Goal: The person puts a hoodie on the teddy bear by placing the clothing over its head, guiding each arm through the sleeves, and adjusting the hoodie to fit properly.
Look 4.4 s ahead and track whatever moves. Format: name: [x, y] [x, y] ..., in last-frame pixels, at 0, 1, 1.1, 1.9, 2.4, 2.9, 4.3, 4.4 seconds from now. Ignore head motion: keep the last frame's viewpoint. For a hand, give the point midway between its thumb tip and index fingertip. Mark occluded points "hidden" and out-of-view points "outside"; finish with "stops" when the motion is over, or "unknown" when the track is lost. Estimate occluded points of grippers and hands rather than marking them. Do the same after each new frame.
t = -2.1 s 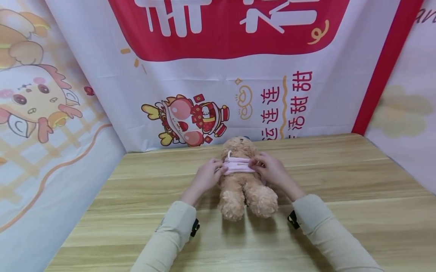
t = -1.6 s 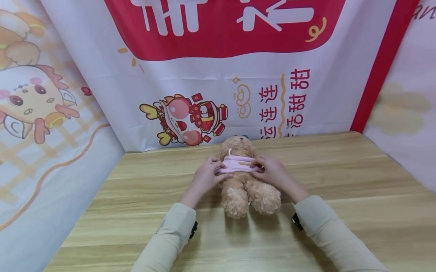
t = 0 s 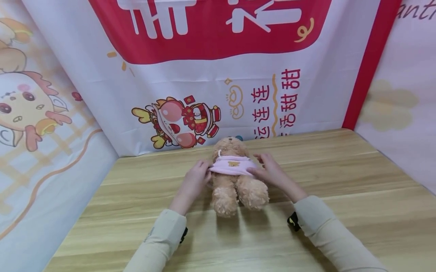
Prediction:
left hand: [208, 168] [205, 172] [204, 171] [205, 173] [205, 174] [203, 177] [237, 171] [238, 171]
right hand: [247, 163] [247, 165] [252, 166] [256, 178] [253, 168] [257, 168] [254, 175] [254, 175]

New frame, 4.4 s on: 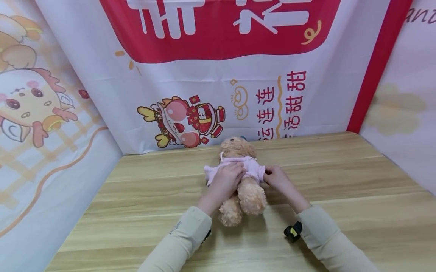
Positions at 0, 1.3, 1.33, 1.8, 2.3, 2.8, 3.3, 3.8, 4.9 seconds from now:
left hand: [242, 172] [246, 172] [245, 172] [245, 176] [248, 181] [232, 166] [208, 163] [211, 168] [214, 169]
right hand: [258, 176] [257, 166] [257, 167] [267, 161] [268, 160] [245, 165] [246, 166] [248, 167] [230, 177]

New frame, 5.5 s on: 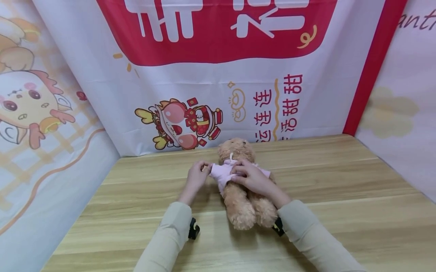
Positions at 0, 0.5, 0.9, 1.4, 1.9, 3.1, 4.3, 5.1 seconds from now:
right hand: [229, 178] [229, 175] [228, 179] [227, 177] [226, 180] [253, 167] [254, 168] [250, 168]

